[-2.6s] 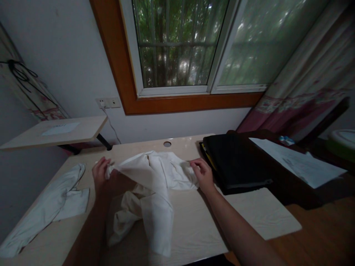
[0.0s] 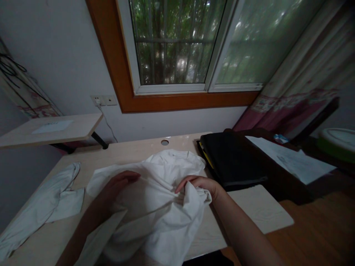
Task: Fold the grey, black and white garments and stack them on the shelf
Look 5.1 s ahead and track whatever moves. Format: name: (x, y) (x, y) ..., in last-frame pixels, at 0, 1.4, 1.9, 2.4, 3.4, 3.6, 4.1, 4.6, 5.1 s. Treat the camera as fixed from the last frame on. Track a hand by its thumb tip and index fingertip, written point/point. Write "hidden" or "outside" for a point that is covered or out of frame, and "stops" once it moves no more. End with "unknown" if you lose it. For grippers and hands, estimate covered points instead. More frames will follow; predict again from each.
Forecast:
white shirt: (153, 207) (142, 206) (138, 210) (142, 209) (147, 205) (150, 201) (151, 201) (154, 205) (156, 205)
left hand: (132, 180)/(138, 176) (143, 180)/(146, 169) (141, 174)/(138, 165) (138, 183)/(140, 185) (140, 178)/(142, 168) (135, 176)/(138, 168) (130, 178)/(133, 178) (131, 184)/(132, 188) (125, 186)/(126, 183)
right hand: (191, 191)/(178, 190) (163, 187)/(158, 183) (154, 205)/(148, 207) (160, 179)/(157, 167) (183, 159)/(186, 161) (201, 143)/(206, 144) (186, 157)/(184, 153) (165, 179)/(166, 179) (173, 177)/(178, 183)

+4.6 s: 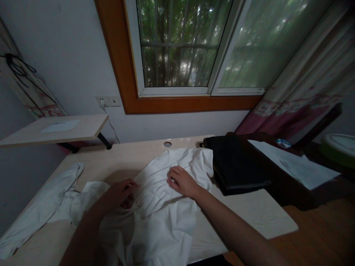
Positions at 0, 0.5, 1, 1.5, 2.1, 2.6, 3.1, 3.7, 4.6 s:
white shirt: (158, 207) (159, 207) (161, 207) (165, 207) (158, 206) (155, 203) (149, 202) (153, 201) (153, 196)
left hand: (135, 185)/(136, 189) (129, 187)/(129, 184) (134, 194)/(134, 198) (147, 212)/(156, 202) (134, 183)/(135, 182) (131, 182)/(133, 175) unknown
right hand: (169, 181)/(170, 181) (176, 179)/(181, 186) (178, 178)/(181, 184) (178, 178)/(181, 184) (178, 178)/(181, 184) (179, 177)/(181, 182) (177, 179)/(173, 175) (169, 163)/(167, 159) (169, 153)/(169, 146)

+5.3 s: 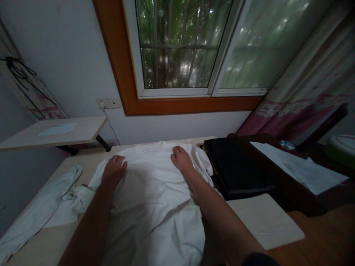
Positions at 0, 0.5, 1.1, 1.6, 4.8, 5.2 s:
white shirt: (153, 201) (150, 202) (145, 204) (143, 204) (139, 204) (139, 203)
left hand: (126, 162)/(126, 158) (123, 170)/(124, 163) (115, 171)/(116, 163) (114, 170)/(116, 162) unknown
right hand: (173, 155)/(173, 148) (180, 164)/(180, 158) (169, 171)/(169, 162) (166, 172)/(166, 162) (173, 170)/(171, 161) (166, 166)/(166, 158)

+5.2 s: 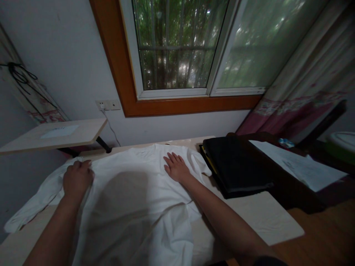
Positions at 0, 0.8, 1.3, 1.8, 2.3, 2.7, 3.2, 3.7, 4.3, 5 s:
left hand: (90, 167)/(89, 161) (130, 173)/(131, 165) (128, 178)/(127, 166) (126, 179)/(125, 168) stops
right hand: (166, 166)/(165, 158) (177, 169)/(175, 161) (164, 170)/(164, 159) (157, 187)/(154, 176) (199, 159)/(195, 152) (196, 165)/(198, 167) (191, 174)/(195, 173) (198, 161)/(199, 162) (208, 137)/(209, 131) (191, 166)/(184, 164)

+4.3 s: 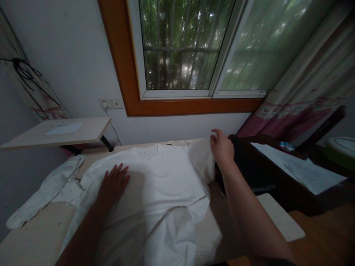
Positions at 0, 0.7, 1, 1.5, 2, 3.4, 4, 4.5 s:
white shirt: (143, 202) (141, 202) (142, 202) (142, 202) (142, 202) (142, 203) (143, 202) (152, 202)
left hand: (127, 177)/(127, 168) (127, 177)/(127, 168) (127, 177)/(127, 168) (128, 178)/(128, 168) (128, 177)/(128, 168) (128, 178)/(128, 167) (127, 178)/(127, 168) (125, 185)/(126, 176)
right hand: (212, 138)/(213, 132) (195, 166)/(188, 164) (194, 184)/(187, 181) (190, 193)/(184, 182) (191, 188)/(187, 178) (180, 160)/(177, 151) (179, 182)/(177, 169) (186, 170)/(185, 160)

